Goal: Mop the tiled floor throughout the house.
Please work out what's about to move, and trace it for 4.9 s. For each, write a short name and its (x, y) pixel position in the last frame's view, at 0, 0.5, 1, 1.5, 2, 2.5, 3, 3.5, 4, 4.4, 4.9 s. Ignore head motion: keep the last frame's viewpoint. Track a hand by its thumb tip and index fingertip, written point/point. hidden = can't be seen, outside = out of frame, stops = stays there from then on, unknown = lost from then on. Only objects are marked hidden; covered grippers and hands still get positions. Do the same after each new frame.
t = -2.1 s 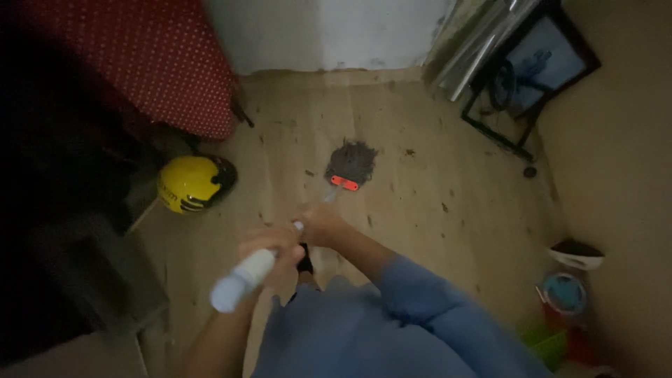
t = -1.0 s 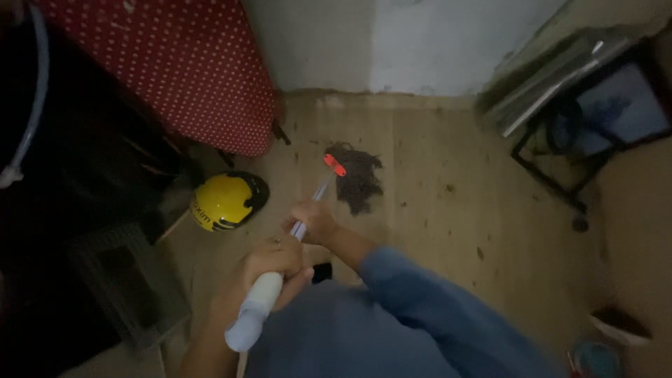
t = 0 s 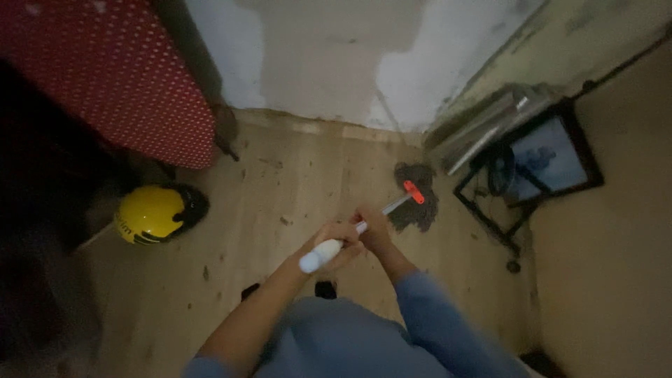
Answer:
string mop with white handle and orange clamp: (387, 209) (234, 192) (231, 214) (366, 260) (317, 289) (165, 327) (253, 342) (421, 344) (489, 347) (403, 361) (272, 358)
left hand: (358, 244)/(347, 245) (231, 228)/(218, 237) (235, 235)/(223, 236) (320, 263)/(304, 265) (260, 313)/(255, 318) outside outside outside outside outside outside
right hand: (347, 223)/(357, 220) (218, 215)/(232, 208) (202, 244)/(201, 234) (308, 254)/(315, 249) (275, 279)/(285, 277) (141, 345)/(134, 327) (203, 367)/(183, 351) (361, 341)/(364, 333) (425, 330)/(439, 333) (335, 368)/(353, 370) outside

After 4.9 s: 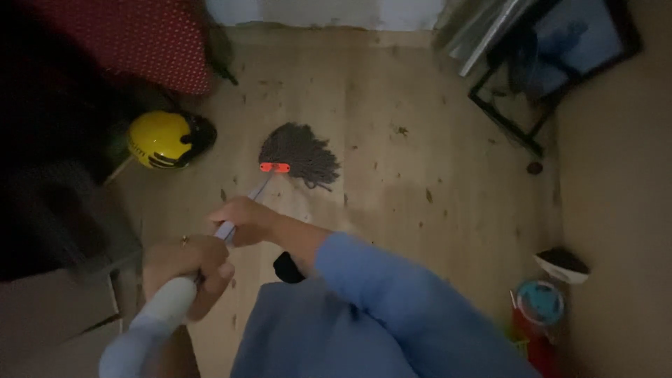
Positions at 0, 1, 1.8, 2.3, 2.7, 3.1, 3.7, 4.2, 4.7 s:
string mop with white handle and orange clamp: (254, 194) (487, 226) (492, 237) (259, 261) (145, 287) (217, 279) (336, 258) (222, 299) (78, 339)
left hand: (226, 260)/(211, 279) (455, 260)/(435, 252) (456, 283)/(435, 277) (231, 368)/outside (172, 348)/(145, 363) (189, 362)/(151, 375) (282, 268)/(272, 274) outside outside
right hand: (231, 241)/(219, 232) (412, 230)/(421, 226) (415, 231)/(437, 238) (219, 295)/(235, 286) (154, 320)/(160, 300) (203, 322)/(199, 305) (288, 262)/(290, 254) (203, 297)/(214, 285) (99, 371)/(92, 350)

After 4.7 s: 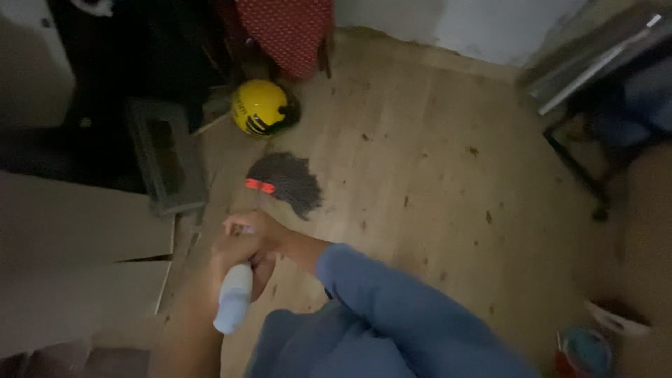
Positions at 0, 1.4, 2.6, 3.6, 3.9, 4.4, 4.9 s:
string mop with white handle and orange clamp: (255, 207) (590, 312) (480, 207) outside outside (645, 181) outside
left hand: (265, 264)/(254, 271) (559, 353)/(546, 350) (456, 247)/(442, 241) outside outside outside outside
right hand: (237, 254)/(232, 235) (504, 299)/(516, 302) (416, 222)/(419, 217) (579, 223)/(591, 227) (564, 192)/(572, 199) (549, 201)/(558, 198) (565, 196)/(573, 194)

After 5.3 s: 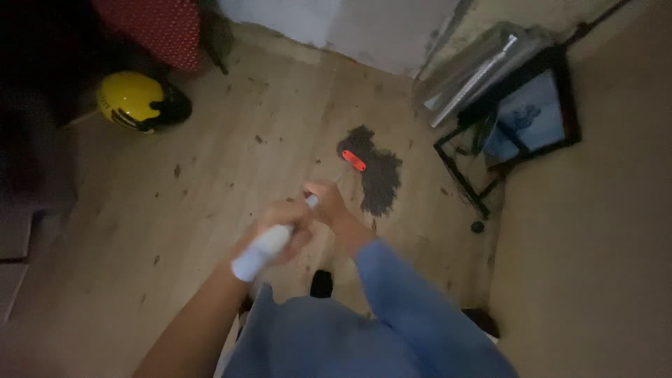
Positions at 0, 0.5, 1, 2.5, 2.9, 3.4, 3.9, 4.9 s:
string mop with white handle and orange clamp: (335, 182) (323, 220) (191, 222) (106, 167) (84, 69) outside outside outside
left hand: (307, 236)/(295, 237) (265, 236)/(259, 238) (95, 277)/(92, 274) (2, 194)/outside (6, 114)/outside outside outside outside
right hand: (297, 199)/(308, 198) (280, 230)/(284, 226) (162, 258)/(182, 239) (86, 182)/(110, 183) (89, 117)/(103, 110) outside outside outside

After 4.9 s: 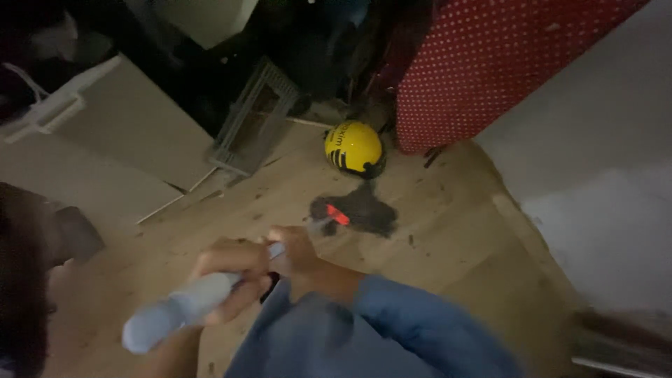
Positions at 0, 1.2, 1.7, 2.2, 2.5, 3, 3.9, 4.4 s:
string mop with white handle and orange clamp: (311, 229) (271, 263) outside outside outside (193, 272) outside outside
left hand: (265, 282)/(239, 283) (182, 291)/(163, 274) outside outside outside (89, 337)/(86, 331) outside outside
right hand: (261, 261)/(270, 247) (226, 256)/(233, 244) (310, 376)/outside outside (247, 346)/(252, 351) (161, 254)/(173, 254) outside outside

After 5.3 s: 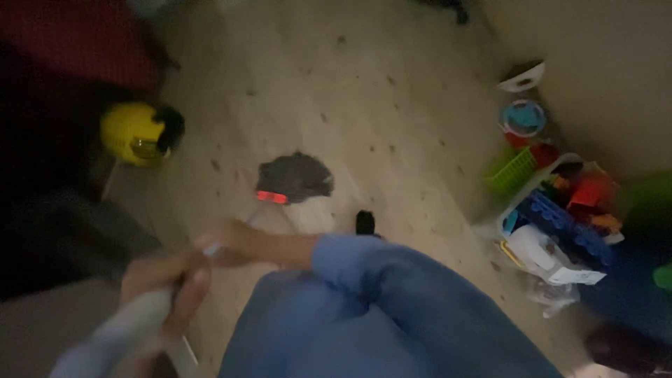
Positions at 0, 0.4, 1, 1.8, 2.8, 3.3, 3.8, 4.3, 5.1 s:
string mop with white handle and orange clamp: (250, 219) (266, 196) (441, 119) (502, 97) (203, 251) (235, 245) (246, 259) (163, 336) (399, 201)
left hand: (203, 272)/(196, 285) (281, 217)/(267, 226) (539, 107)/(519, 109) (502, 148)/(489, 147) (284, 270)/(271, 270) (231, 321)/(211, 335) (222, 342)/(210, 355) outside (397, 276)/(378, 289)
right hand: (203, 259)/(202, 246) (227, 270)/(216, 258) (414, 155)/(401, 145) (451, 132)/(456, 129) (221, 275)/(234, 262) (238, 297)/(236, 280) (239, 304)/(243, 286) (193, 375)/(194, 354) (362, 245)/(355, 239)

